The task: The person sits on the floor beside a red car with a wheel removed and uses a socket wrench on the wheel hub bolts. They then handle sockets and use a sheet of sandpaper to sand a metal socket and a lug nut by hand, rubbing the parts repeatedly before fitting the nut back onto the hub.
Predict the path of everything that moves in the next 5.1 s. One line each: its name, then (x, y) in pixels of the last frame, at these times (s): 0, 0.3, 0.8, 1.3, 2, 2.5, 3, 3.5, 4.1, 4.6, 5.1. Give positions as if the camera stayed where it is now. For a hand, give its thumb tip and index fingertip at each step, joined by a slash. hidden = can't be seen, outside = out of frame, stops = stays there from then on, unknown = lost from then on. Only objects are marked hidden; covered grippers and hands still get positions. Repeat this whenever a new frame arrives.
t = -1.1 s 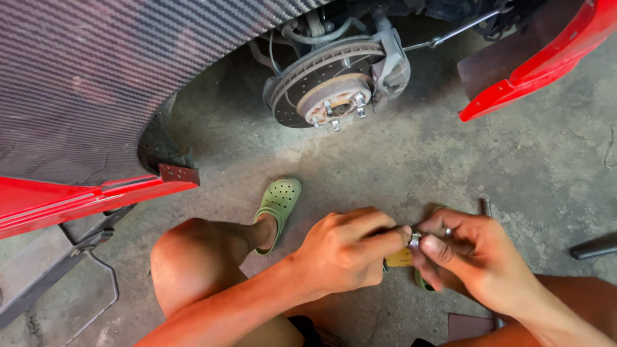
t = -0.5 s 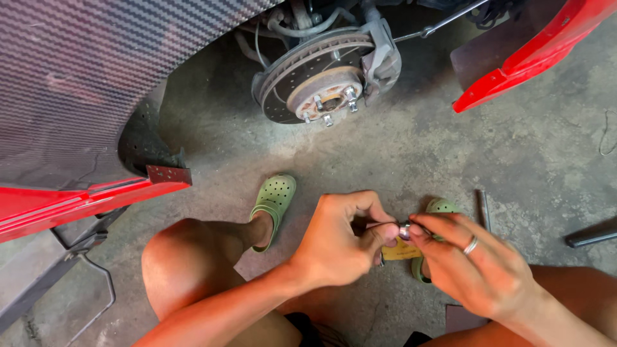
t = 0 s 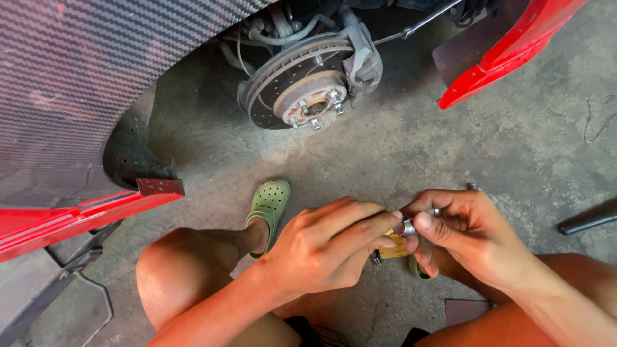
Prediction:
chrome lug nut: (409, 227) (405, 228) (401, 223) (389, 223) (390, 227) (388, 219) (389, 234) (392, 236) (394, 226) stops
small folded piece of sandpaper: (393, 232) (388, 232) (380, 233) (374, 230) (380, 234) (376, 225) (378, 240) (382, 241) (378, 231) (373, 226) (373, 226)
left hand: (379, 238)/(394, 214) (370, 245)/(387, 214) (370, 229)/(383, 225) (362, 228)/(372, 222) (362, 243)/(368, 236) (368, 225)/(366, 220) (362, 236)/(370, 235) (358, 239)/(364, 238) (364, 226)/(367, 226) (371, 224)/(367, 224) (366, 226)/(365, 227)
right hand: (421, 219)/(405, 232) (419, 218)/(407, 236) (404, 225)/(408, 212) (402, 230)/(405, 219) (385, 225)/(384, 228) (397, 225)/(391, 212) (395, 223)/(404, 248) (393, 222)/(409, 243) (402, 215)/(405, 237) (400, 223)/(401, 217) (401, 223)/(395, 221)

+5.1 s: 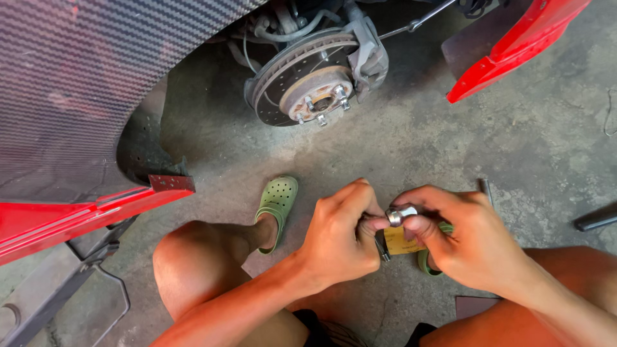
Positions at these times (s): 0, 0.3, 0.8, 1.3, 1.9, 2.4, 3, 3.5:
chrome lug nut: (401, 214) (401, 213) (400, 221) (401, 213) (479, 234) (455, 241) (405, 182) (246, 124)
small folded piece of sandpaper: (377, 219) (375, 218) (384, 226) (371, 214) (376, 206) (400, 201) (371, 196) (354, 146)
left hand: (370, 218)/(370, 219) (372, 214)/(368, 216) (368, 223)/(368, 221) (374, 213)/(368, 215) (379, 209)/(362, 214) (385, 202)/(379, 195) (397, 206)/(391, 168) (253, 126)/(261, 110)
right hand: (406, 216)/(400, 214) (405, 216)/(402, 202) (404, 209)/(404, 215) (404, 217)/(401, 205) (500, 222)/(465, 228) (459, 244)/(442, 233) (414, 190)/(405, 174) (350, 152)/(350, 144)

